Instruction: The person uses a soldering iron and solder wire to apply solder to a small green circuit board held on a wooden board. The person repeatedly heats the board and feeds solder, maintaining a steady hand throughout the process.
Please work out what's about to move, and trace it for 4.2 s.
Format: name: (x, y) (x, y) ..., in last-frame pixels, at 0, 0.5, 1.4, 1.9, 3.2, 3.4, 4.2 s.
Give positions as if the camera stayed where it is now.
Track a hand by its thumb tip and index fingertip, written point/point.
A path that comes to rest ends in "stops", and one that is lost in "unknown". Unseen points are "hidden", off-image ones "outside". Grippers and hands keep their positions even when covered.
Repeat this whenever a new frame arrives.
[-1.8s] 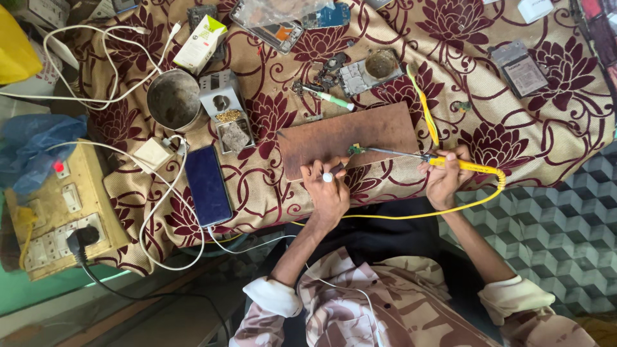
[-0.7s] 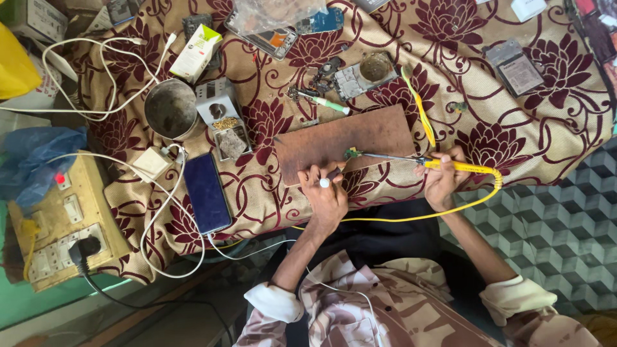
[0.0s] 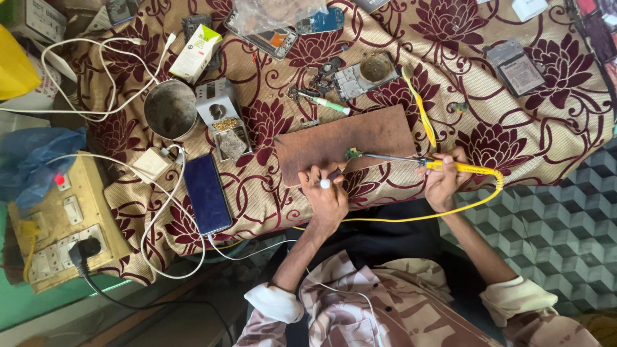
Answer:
yellow soldering iron: (435, 165) (435, 164) (434, 163) (432, 161) (411, 66) (410, 71) (408, 62)
small screwdriver with white cap: (334, 175) (334, 175) (334, 173) (334, 171) (344, 158) stops
left hand: (333, 179)/(339, 176) (334, 178)/(337, 178) (335, 179)/(338, 177) (333, 176)/(337, 169) (343, 164)/(350, 154) stops
right hand: (448, 155)/(440, 156) (449, 154)/(440, 156) (449, 155)/(438, 155) (446, 153)/(437, 153) (411, 54)/(410, 57) (416, 53)/(413, 63) (401, 56)/(404, 63)

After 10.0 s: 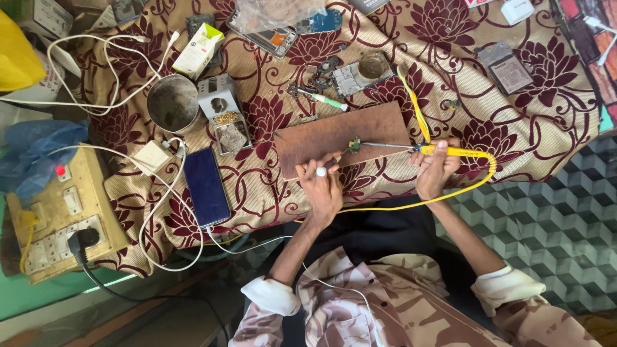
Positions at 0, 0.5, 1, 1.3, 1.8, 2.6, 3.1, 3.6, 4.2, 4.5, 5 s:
small screwdriver with white cap: (330, 164) (331, 157) (336, 159) (341, 165) (337, 174) (340, 174) (341, 171) (341, 172) (344, 179) stops
left hand: (331, 166)/(334, 163) (335, 159)/(338, 155) (339, 165)/(346, 153) (343, 170)/(349, 158) (337, 176)/(346, 158) (339, 177)/(352, 156) (340, 175)/(350, 160) (341, 175)/(349, 161) (342, 180)/(352, 163) stops

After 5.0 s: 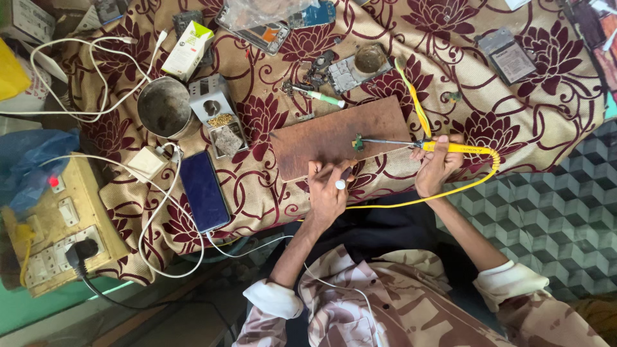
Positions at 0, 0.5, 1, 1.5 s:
yellow soldering iron: (430, 146) (428, 136) (415, 129) (392, 135)
small screwdriver with white cap: (345, 175) (353, 161) (318, 147) hidden
left hand: (341, 179)/(352, 160) (349, 170)/(358, 147) (291, 158)/(323, 130) (367, 153)/(374, 117)
right hand: (444, 135)/(438, 141) (440, 123)/(437, 132) (414, 120)/(422, 130) (379, 132)/(394, 137)

